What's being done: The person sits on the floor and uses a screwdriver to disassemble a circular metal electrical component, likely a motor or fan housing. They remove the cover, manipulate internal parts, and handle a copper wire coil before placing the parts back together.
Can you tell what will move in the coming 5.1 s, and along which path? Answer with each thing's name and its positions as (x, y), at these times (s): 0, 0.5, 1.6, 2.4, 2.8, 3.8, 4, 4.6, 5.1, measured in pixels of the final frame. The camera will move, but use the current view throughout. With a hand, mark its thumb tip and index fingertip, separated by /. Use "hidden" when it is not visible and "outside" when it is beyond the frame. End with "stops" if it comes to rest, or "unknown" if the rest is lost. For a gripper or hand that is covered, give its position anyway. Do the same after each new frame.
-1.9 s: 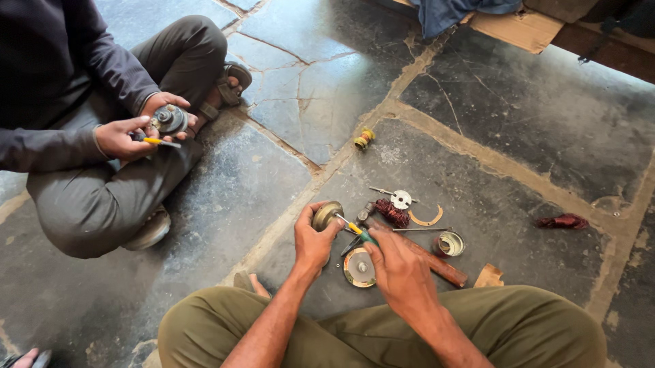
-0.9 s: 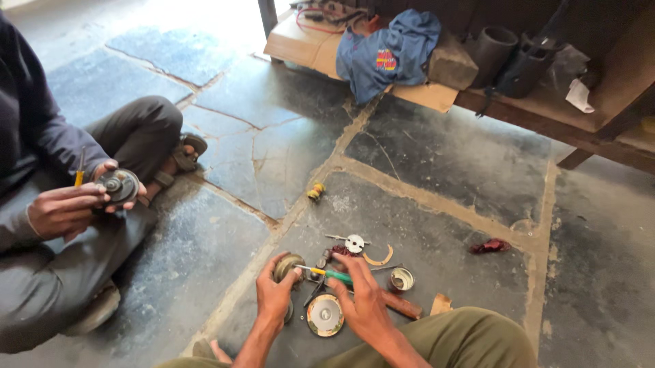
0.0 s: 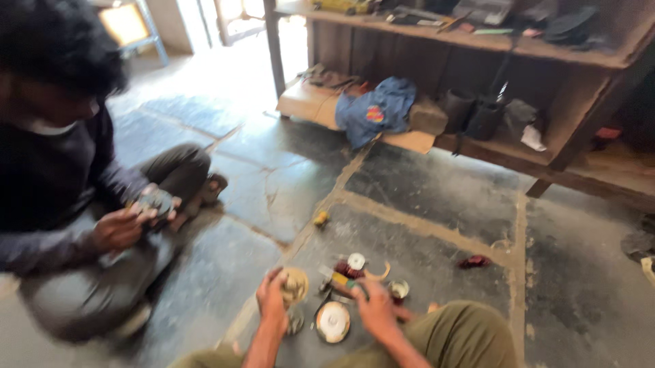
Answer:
round brass-coloured metal housing: (293, 284) (282, 274) (295, 280) (311, 291) (316, 295) stops
green and yellow screwdriver: (344, 282) (333, 299) (334, 275) (344, 275) stops
left hand: (282, 277)/(282, 268) (271, 262)/(279, 261) (283, 264)/(293, 266) (304, 270)/(313, 276) (311, 270)/(319, 277) (313, 273)/(319, 280) (312, 272)/(318, 279) (314, 272)/(320, 279) (308, 273)/(322, 288)
right hand: (355, 288)/(358, 278) (345, 305)/(347, 295) (332, 286)/(331, 284) (324, 285)/(322, 284) (331, 289)/(327, 290) (331, 288)/(329, 290) (331, 286)/(328, 289) (333, 288)/(330, 290) (327, 286)/(324, 288)

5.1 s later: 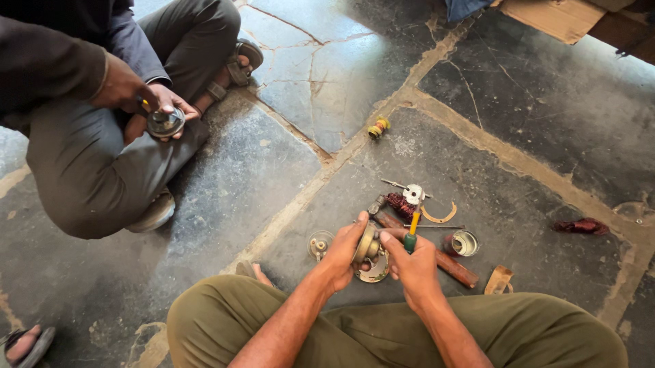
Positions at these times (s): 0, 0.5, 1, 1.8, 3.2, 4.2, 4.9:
round brass-coloured metal housing: (366, 244) (366, 243) (367, 242) (360, 221) (351, 222) (355, 218) (355, 217)
green and yellow screwdriver: (413, 227) (414, 226) (411, 228) (402, 211) (388, 238) (392, 236) (383, 237)
left hand: (362, 214)/(377, 235) (362, 213)/(375, 233) (361, 213)/(373, 234) (374, 224)/(362, 209) (357, 217)/(352, 201) (362, 219)/(356, 195) (364, 223)/(356, 198)
right hand: (385, 239)/(379, 238) (384, 238)/(379, 236) (381, 242)/(379, 241) (402, 232)/(411, 212) (398, 242)/(394, 228) (395, 246)/(397, 227) (389, 245)/(393, 228)

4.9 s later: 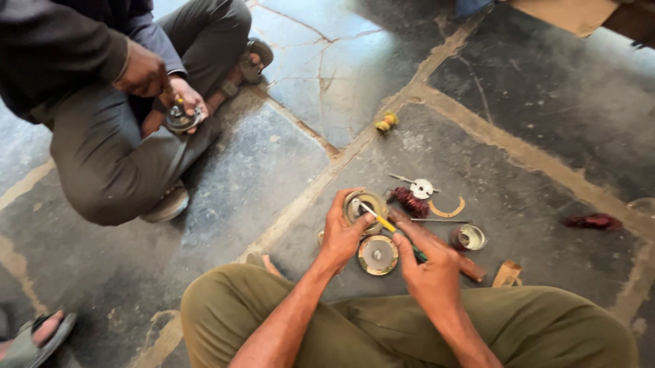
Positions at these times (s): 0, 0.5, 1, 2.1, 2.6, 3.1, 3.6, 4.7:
round brass-coloured metal housing: (364, 211) (362, 212) (386, 218) (343, 205) (330, 200) (345, 205) (336, 211) (334, 207)
green and yellow screwdriver: (392, 229) (393, 227) (420, 213) (383, 228) (367, 245) (377, 246) (365, 227) (365, 245)
left hand: (374, 217)/(365, 192) (365, 210)/(359, 192) (379, 225)/(378, 197) (325, 190)/(344, 181) (316, 186)/(330, 175) (330, 188)/(341, 180) (303, 200)/(331, 192) (311, 194)/(329, 185)
right hand: (398, 236)/(402, 220) (399, 240)/(402, 220) (415, 227)/(412, 216) (383, 239)/(381, 221) (376, 257)/(372, 240) (383, 252)/(377, 239) (366, 246)/(369, 225) (369, 255)/(369, 239)

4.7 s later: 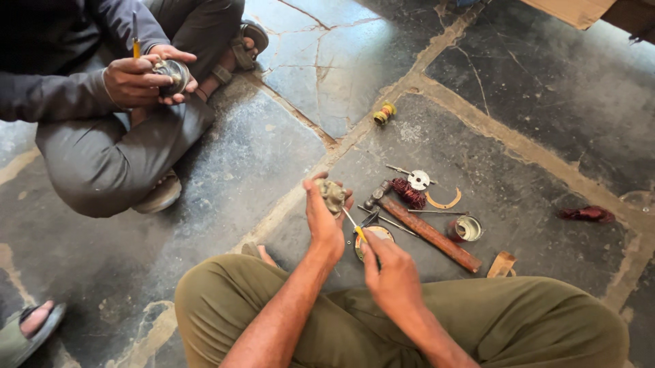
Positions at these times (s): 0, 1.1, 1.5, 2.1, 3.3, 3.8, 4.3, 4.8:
round brass-coloured metal housing: (331, 196) (367, 207) (371, 206) (340, 199) (356, 200) (378, 209) (406, 230) (374, 213)
green and yellow screwdriver: (362, 235) (389, 228) (399, 225) (402, 220) (546, 255) (426, 216) (420, 201) (417, 218)
left hand: (308, 182)/(327, 174) (341, 193)/(367, 188) (342, 190)/(367, 188) (325, 184)/(339, 182) (327, 182)/(362, 187) (351, 191)/(385, 193) (422, 261)/(411, 204) (398, 230)/(362, 193)
right hand: (366, 246)/(366, 229) (372, 226)/(381, 220) (381, 220)/(388, 218) (387, 219)/(385, 218) (472, 238)/(498, 209) (418, 223)/(413, 217) (443, 209)/(411, 204) (427, 201)/(399, 204)

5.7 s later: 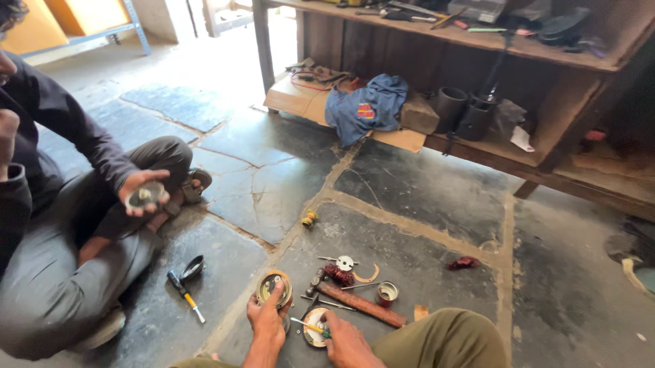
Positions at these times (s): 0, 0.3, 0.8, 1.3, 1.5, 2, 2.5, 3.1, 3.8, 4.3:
round brass-coloured metal housing: (273, 289) (276, 294) (268, 285) (260, 276) (250, 278) (260, 281) (256, 287) stops
green and yellow screwdriver: (316, 329) (321, 324) (304, 349) (317, 341) (309, 347) stops
thick copper wire coil: (338, 274) (338, 274) (338, 274) (338, 274) (338, 274) (331, 283) (327, 283) (460, 223) (451, 257) (415, 249)
slim dark red copper wire bundle: (463, 264) (463, 264) (463, 264) (463, 264) (463, 264) (463, 264) (463, 264) (463, 264) (463, 235) (402, 239)
left hand: (280, 284)/(266, 285) (282, 287)/(272, 281) (247, 278)/(265, 270) (235, 267)/(261, 260) (220, 265)/(249, 263) (232, 270)/(260, 267) (230, 273)/(259, 270) (226, 277)/(256, 275) (232, 272)/(260, 273) (230, 277)/(254, 274)
right hand: (328, 344)/(326, 319) (331, 338)/(326, 313) (321, 355)/(313, 338) (323, 347)/(320, 329) (315, 357)/(312, 338) (328, 290)/(333, 274) (336, 288)/(341, 268) (447, 219)/(456, 217) (452, 244)/(453, 235) (431, 231)/(403, 226)

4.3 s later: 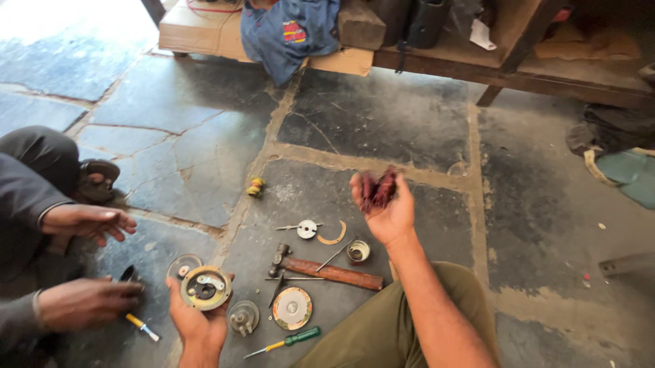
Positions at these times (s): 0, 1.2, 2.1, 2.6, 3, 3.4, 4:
right hand: (399, 173)/(366, 173) (402, 181)/(375, 175) (407, 178)/(376, 168) (419, 179)/(380, 168) (427, 179)/(376, 167) (422, 180)/(373, 170) (401, 183)/(369, 177)

